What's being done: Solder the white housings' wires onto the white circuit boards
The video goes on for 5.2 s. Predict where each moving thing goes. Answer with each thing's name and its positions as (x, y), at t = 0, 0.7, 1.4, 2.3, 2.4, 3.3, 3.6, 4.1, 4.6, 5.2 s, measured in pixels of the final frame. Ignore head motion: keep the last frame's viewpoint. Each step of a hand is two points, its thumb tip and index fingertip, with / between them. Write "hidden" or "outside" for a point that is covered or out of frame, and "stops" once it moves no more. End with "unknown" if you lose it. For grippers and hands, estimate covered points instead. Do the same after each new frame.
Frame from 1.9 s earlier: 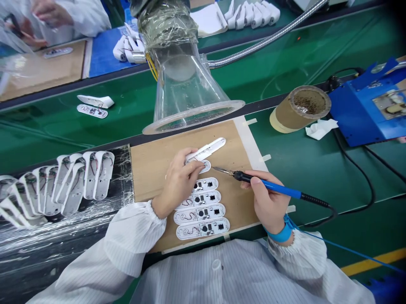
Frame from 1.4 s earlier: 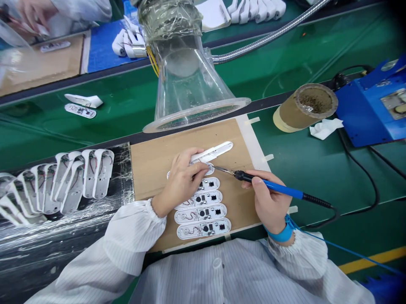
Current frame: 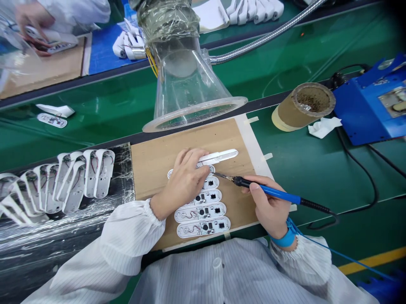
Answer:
blue soldering iron: (270, 191) (276, 190) (275, 189) (252, 192) (240, 200) (229, 196) (237, 170) (245, 171) (254, 173) (239, 180)
white housing with wires: (213, 158) (213, 158) (200, 152) outside stops
white oval circuit board: (192, 172) (192, 173) (182, 170) outside stops
white housing with wires: (105, 173) (105, 173) (105, 173) (98, 178) (101, 177) (173, 159) (200, 170) (213, 172) (213, 165) (217, 160)
left hand: (206, 169)/(207, 176) (207, 170)/(207, 176) (196, 165)/(199, 168) (110, 160)/(113, 160) (111, 156)/(113, 159) (159, 162)/(161, 165) (180, 172)/(185, 174) (198, 175)/(210, 176) (203, 170)/(202, 175) (210, 170)/(213, 173)
right hand: (249, 183)/(243, 179) (255, 181)/(248, 178) (258, 180)/(252, 177) (239, 187)/(235, 173) (226, 193)/(219, 181) (213, 201)/(210, 178) (218, 170)/(223, 152) (230, 164)/(232, 155) (236, 165)/(242, 155) (224, 170)/(226, 168)

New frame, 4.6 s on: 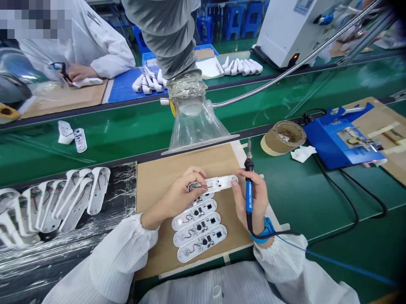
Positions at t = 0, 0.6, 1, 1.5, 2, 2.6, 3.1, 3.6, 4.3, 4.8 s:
blue soldering iron: (249, 191) (237, 197) (240, 198) (240, 197) (238, 199) hidden hidden hidden (282, 198) (265, 198)
white housing with wires: (214, 183) (218, 178) (219, 176) (220, 178) (220, 175) (201, 183) (194, 185) (185, 175) (202, 176) (203, 177)
left hand: (205, 187)/(205, 192) (211, 188)/(215, 190) (213, 187)/(215, 190) (215, 187)/(217, 191) (214, 187)/(215, 191) (197, 191)/(195, 193) (193, 194)/(188, 194) (181, 182)/(181, 186) (195, 189)/(200, 192) (199, 191)/(204, 195)
right hand: (234, 183)/(239, 175) (224, 188)/(226, 186) (226, 188)/(228, 186) (226, 188)/(229, 183) (225, 188)/(226, 186) unknown

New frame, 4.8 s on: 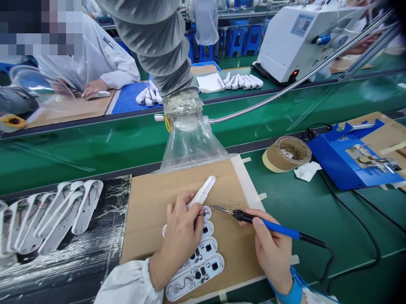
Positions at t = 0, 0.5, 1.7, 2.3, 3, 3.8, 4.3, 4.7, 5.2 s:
blue soldering iron: (270, 225) (268, 227) (268, 230) (270, 230) (267, 227) (269, 228) (260, 225) stops
white oval circuit board: (187, 222) (187, 222) (187, 222) (187, 222) (187, 222) (187, 222) (179, 216) stops
white oval circuit board: (189, 237) (189, 237) (189, 237) (189, 237) (189, 237) (189, 237) (176, 232) stops
right hand: (253, 217)/(246, 213) (250, 218)/(244, 215) (249, 221)/(243, 218) (251, 219)/(245, 217) (248, 220)/(242, 217) (251, 220)/(244, 217) (242, 216)/(235, 212) (239, 217)/(234, 215) (240, 218)/(235, 216)

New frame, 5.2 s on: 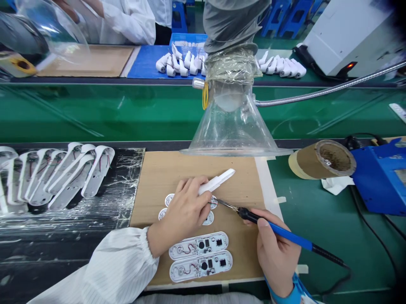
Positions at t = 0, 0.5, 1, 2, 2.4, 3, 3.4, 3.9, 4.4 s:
blue soldering iron: (279, 231) (281, 232) (287, 232) (292, 234) (284, 238) (284, 239) (282, 239) stops
right hand: (258, 217)/(251, 213) (259, 218)/(252, 213) (269, 219)/(261, 213) (271, 218)/(262, 213) (264, 223)/(256, 218) (263, 224)/(255, 219) stops

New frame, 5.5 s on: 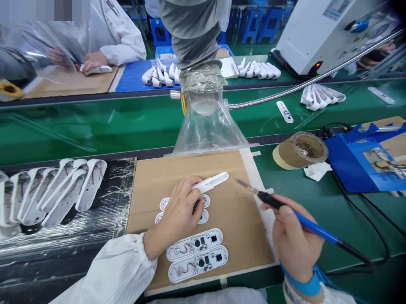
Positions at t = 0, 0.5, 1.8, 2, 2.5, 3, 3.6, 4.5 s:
blue soldering iron: hidden (266, 224) (269, 224) (269, 225) (273, 226) (275, 227) stops

